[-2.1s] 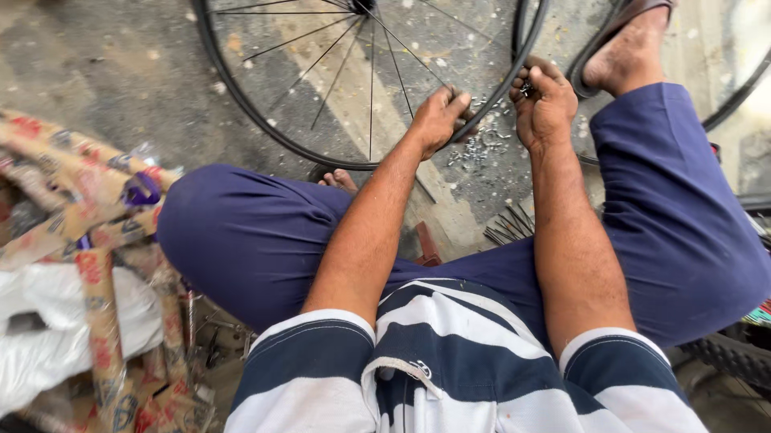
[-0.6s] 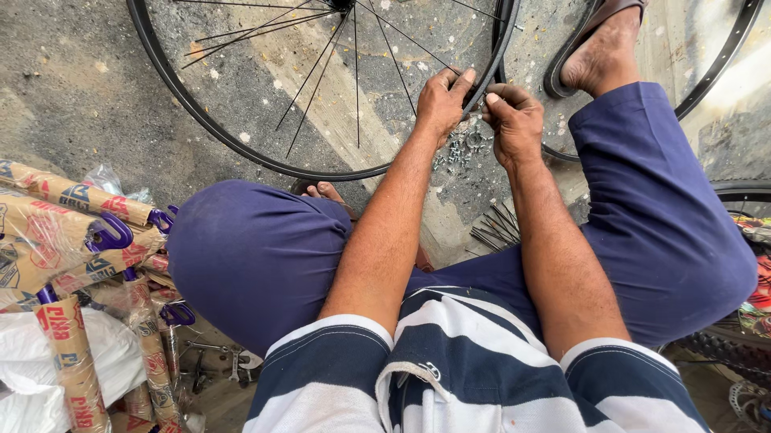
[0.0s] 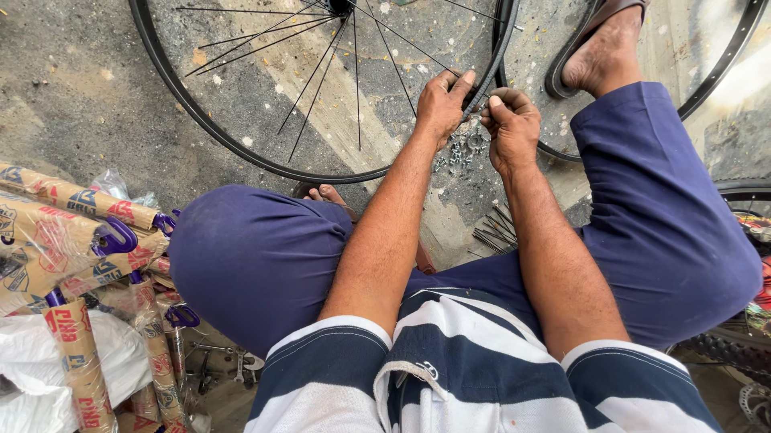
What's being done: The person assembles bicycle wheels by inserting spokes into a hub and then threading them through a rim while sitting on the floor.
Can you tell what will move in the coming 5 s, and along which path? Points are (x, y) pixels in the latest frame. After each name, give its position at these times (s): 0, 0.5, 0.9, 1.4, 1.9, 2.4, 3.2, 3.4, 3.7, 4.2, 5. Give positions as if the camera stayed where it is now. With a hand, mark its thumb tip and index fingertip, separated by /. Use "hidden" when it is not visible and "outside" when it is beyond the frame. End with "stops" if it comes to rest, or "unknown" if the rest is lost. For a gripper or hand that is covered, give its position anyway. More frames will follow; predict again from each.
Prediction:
black bicycle wheel with hub and spokes: (331, 24) (331, 25) (333, 21) (334, 19) outside outside (361, 53) (362, 54) (359, 53) (341, 37) (337, 38)
handful of small silver spoke nipples: (489, 117) (492, 118) hidden hidden hidden hidden (525, 111) (526, 109) (530, 111) (505, 114) (500, 114)
left hand: (474, 69)/(473, 84) (474, 69)/(474, 83) (474, 67)/(471, 82) (472, 63)/(471, 79) (456, 45)/(453, 61) (429, 64)/(415, 58) (494, 69)/(488, 84) (494, 69)/(489, 82) (500, 69)/(493, 83) (483, 63)/(484, 74) (479, 64)/(481, 72)
right hand: (491, 94)/(493, 90) (496, 81)/(490, 94) (500, 73)/(492, 99) (499, 70)/(489, 94) (479, 69)/(463, 68) (490, 52)/(484, 59) (532, 87)/(531, 84) (533, 98)/(532, 87) (535, 92)/(537, 89) (504, 97)/(507, 91) (499, 94)/(502, 89)

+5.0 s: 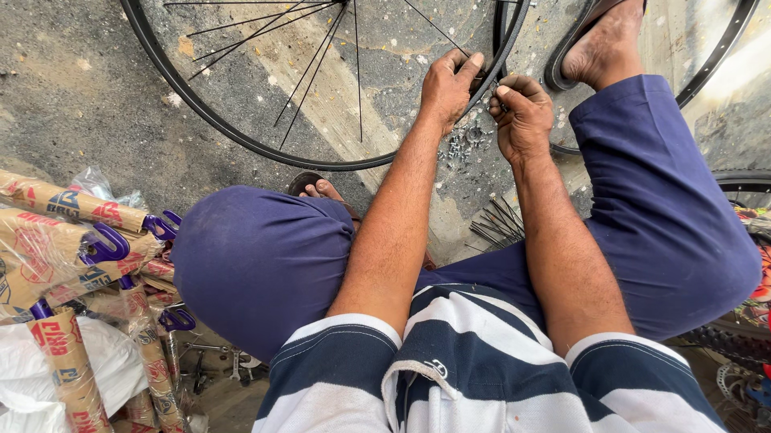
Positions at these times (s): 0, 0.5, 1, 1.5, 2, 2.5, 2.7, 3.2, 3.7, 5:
black bicycle wheel with hub and spokes: (333, 24) (333, 23) (334, 14) outside outside outside outside outside outside outside
left hand: (481, 53)/(483, 61) (480, 54)/(481, 65) (480, 52)/(479, 66) (478, 43)/(477, 58) (367, 21)/(305, 9) outside outside (299, 18)/outside (273, 4)/(270, 3) outside
right hand: (501, 85)/(505, 80) (508, 65)/(498, 89) (511, 65)/(499, 90) (510, 65)/(495, 83) (475, 73)/(484, 81) (465, 92)/(478, 99) (467, 95)/(477, 95) (458, 70)/(464, 66) (453, 65)/(460, 64) (435, 73)/(446, 72)

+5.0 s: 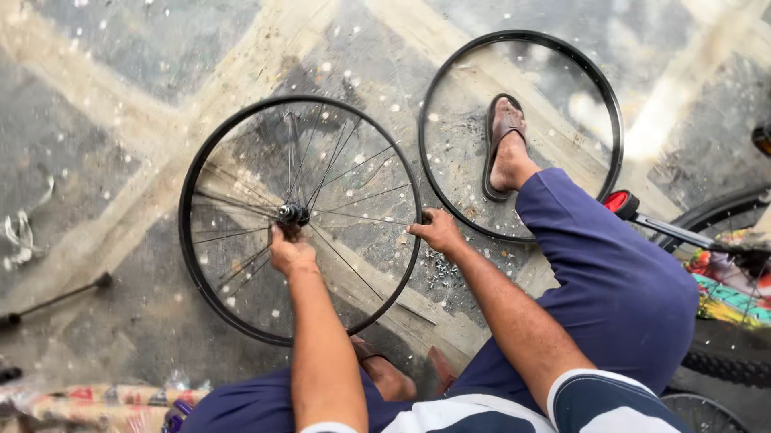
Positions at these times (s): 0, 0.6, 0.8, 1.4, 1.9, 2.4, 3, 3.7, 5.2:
black bicycle wheel with hub and spokes: (299, 218) (302, 213) (307, 214) (328, 231) (332, 231) (321, 229) (316, 226) (315, 223) (342, 234)
handful of small silver spoke nipples: hidden hidden hidden (484, 229) (480, 231) (457, 236) hidden hidden (475, 232)
left hand: (267, 218)/(271, 212) (350, 250)/(353, 259) (402, 242)/(397, 247) (431, 216)/(436, 220) (435, 211)/(441, 220) (426, 214)/(434, 218) (421, 214)/(428, 216) (419, 216)/(427, 221) (431, 221)/(427, 224)
right hand: (407, 227)/(417, 223) (408, 219)/(418, 219) (413, 209)/(429, 212) (476, 216)/(474, 211) (471, 218)/(471, 216) (447, 221)/(446, 218) (444, 211)/(443, 230) (442, 214)/(438, 221) (471, 220)/(470, 215)

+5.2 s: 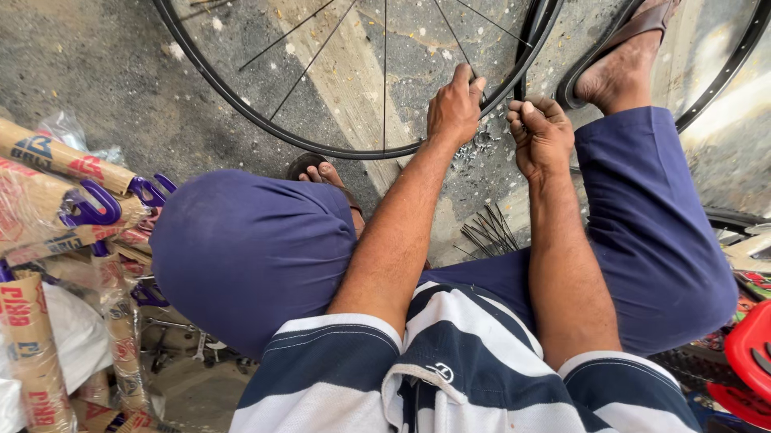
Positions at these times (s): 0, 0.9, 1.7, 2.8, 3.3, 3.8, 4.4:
black bicycle wheel with hub and spokes: (361, 24) (351, 14) (351, 12) (355, 18) (355, 18) (355, 12) outside
handful of small silver spoke nipples: (522, 120) (492, 127) (488, 126) (486, 133) hidden hidden (490, 110)
left hand: (483, 77)/(472, 78) (482, 77)/(474, 90) (479, 78)/(473, 92) (481, 73)/(473, 88) (488, 78)/(475, 83) (496, 80)/(491, 77) (495, 45)/(472, 54)
right hand: (528, 104)/(530, 98) (496, 107)/(497, 100) (495, 107)/(494, 101) (503, 94)/(488, 108) (502, 90)/(493, 109) (493, 100)/(488, 92) (501, 74)/(495, 81)

